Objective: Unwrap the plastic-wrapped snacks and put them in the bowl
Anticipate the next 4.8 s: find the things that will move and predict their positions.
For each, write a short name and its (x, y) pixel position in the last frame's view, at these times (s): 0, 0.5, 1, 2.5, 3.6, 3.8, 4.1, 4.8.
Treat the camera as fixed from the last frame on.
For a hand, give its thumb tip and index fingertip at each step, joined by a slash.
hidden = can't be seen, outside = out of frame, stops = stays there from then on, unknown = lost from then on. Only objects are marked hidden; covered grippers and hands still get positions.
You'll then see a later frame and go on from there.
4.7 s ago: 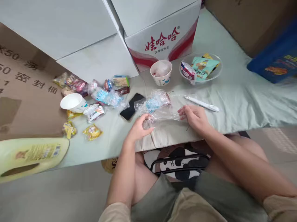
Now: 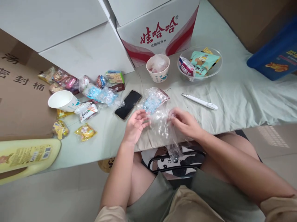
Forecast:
clear plastic wrap: (165, 131) (160, 131) (159, 136) (159, 133) stops
left hand: (146, 122)/(147, 112) (159, 121)/(160, 117) (147, 123)/(149, 123) (155, 132)/(166, 128) (156, 123)/(158, 120) (158, 125)/(159, 120) stops
right hand: (170, 119)/(171, 121) (164, 123)/(162, 121) (170, 120)/(164, 114) (164, 123)/(161, 112) (165, 119)/(165, 109) (165, 120)/(164, 114) (166, 120)/(164, 115) (165, 121)/(163, 118)

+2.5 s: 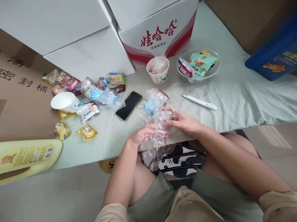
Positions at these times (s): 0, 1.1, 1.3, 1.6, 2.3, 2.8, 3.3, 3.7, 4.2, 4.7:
clear plastic wrap: (159, 133) (159, 131) (160, 131) (160, 131) (160, 131) (158, 142) (159, 138) (158, 130) (159, 131) (161, 134)
left hand: (155, 132)/(166, 127) (156, 123)/(158, 120) (158, 124)/(159, 120) (158, 124)/(159, 120) (159, 125)/(160, 121) (161, 128)/(161, 130) (161, 127)/(160, 128) (153, 119)/(156, 116) (153, 122)/(158, 119) (147, 119)/(149, 122)
right hand: (164, 123)/(161, 112) (164, 119)/(165, 109) (165, 119)/(164, 114) (166, 119)/(164, 115) (164, 121)/(163, 118) (163, 130)/(163, 129) (163, 125)/(161, 122) (166, 117)/(166, 104) (166, 122)/(160, 115) (170, 120)/(170, 120)

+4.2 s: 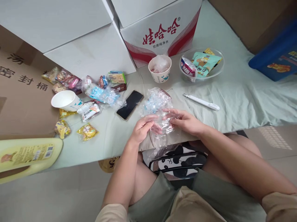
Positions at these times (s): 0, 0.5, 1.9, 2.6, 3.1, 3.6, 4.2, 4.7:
clear plastic wrap: (160, 131) (163, 134) (163, 138) (163, 144) (162, 142) (163, 142) (165, 145) (162, 129)
left hand: (155, 122)/(159, 118) (149, 119)/(151, 122) (157, 124)/(158, 121) (160, 125)/(161, 123) (160, 124)/(160, 122) (160, 124)/(161, 123) (161, 128)/(162, 130) (161, 127)/(161, 119)
right hand: (167, 122)/(161, 115) (172, 120)/(171, 119) (168, 120)/(167, 118) (166, 123)/(164, 122) (166, 123)/(165, 122) (166, 123)/(165, 123) (166, 127)/(164, 126) (168, 125)/(168, 119)

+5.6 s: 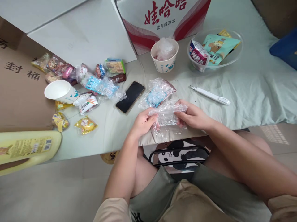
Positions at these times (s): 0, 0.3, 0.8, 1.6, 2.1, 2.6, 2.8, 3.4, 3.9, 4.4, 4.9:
clear plastic wrap: (167, 117) (169, 121) (173, 102) (169, 105) hidden hidden hidden hidden hidden hidden hidden
green-edged snack packet: (115, 67) (115, 67) (115, 67) (115, 67) (115, 67) (115, 67) (115, 67) (120, 68) (123, 69) (169, 108) (163, 100)
clear plastic wrap: (114, 66) (114, 66) (114, 66) (114, 66) (114, 66) (114, 66) (114, 66) (122, 64) (132, 62) (170, 107) (165, 101)
left hand: (159, 114)/(159, 113) (146, 116)/(151, 119) (160, 106)/(157, 103) (167, 109)/(157, 103) (158, 59)/(161, 56) (167, 57)/(164, 52) (141, 43)/(135, 44) (119, 70)/(122, 64) (116, 78)/(121, 72) (166, 100)/(159, 95) (165, 107)/(151, 92)
right hand: (171, 114)/(175, 113) (186, 111)/(179, 115) (185, 105)/(188, 104) (175, 105)/(175, 105) (175, 100)/(176, 104) (172, 101)/(172, 105) (174, 105)/(173, 109) (169, 108)/(168, 112) (178, 109)/(176, 109) (181, 112)/(175, 92) (193, 97)/(191, 90)

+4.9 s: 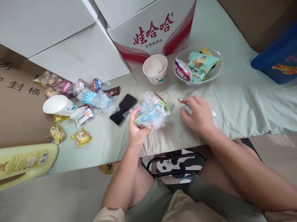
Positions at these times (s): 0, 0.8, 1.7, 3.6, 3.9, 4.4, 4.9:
green-edged snack packet: (152, 115) (150, 119) (162, 118) (165, 121) (163, 116) (159, 124) (229, 71)
clear plastic wrap: (154, 115) (154, 117) (168, 115) (158, 124) (156, 116) (148, 128) (142, 130)
white utility knife: (197, 106) (183, 114) (204, 104) (202, 106) stops
left hand: (153, 123)/(141, 108) (152, 123)/(144, 109) (150, 127)/(150, 122) (148, 139)/(146, 122) (154, 135)/(150, 124) (135, 141)/(135, 134) (126, 134)/(129, 132)
right hand: (181, 111)/(179, 104) (183, 116)/(179, 116) (195, 104)/(189, 103) (167, 121)/(159, 111) (176, 111)/(158, 114) (160, 127)/(156, 118) (222, 75)/(216, 68)

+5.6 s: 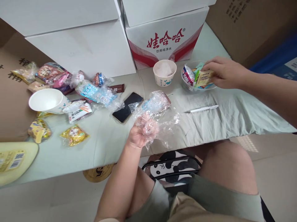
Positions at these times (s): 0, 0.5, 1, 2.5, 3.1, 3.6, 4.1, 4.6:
green-edged snack packet: (203, 76) (215, 74) (205, 80) (221, 77) stops
clear plastic wrap: (158, 123) (158, 123) (159, 123) (172, 118) (169, 115) stops
left hand: (147, 129)/(143, 127) (151, 128)/(143, 125) (152, 129)/(142, 126) (154, 108)/(154, 116) (150, 112)/(142, 107) (147, 116)/(145, 113) (145, 119)/(146, 121) (150, 119)/(146, 111)
right hand: (212, 78)/(200, 72) (233, 59)/(220, 65) (210, 79)/(206, 81) (181, 115)/(176, 119) (187, 105)/(186, 104) (190, 107)/(188, 103) (192, 108)/(195, 107) (193, 108)/(194, 105)

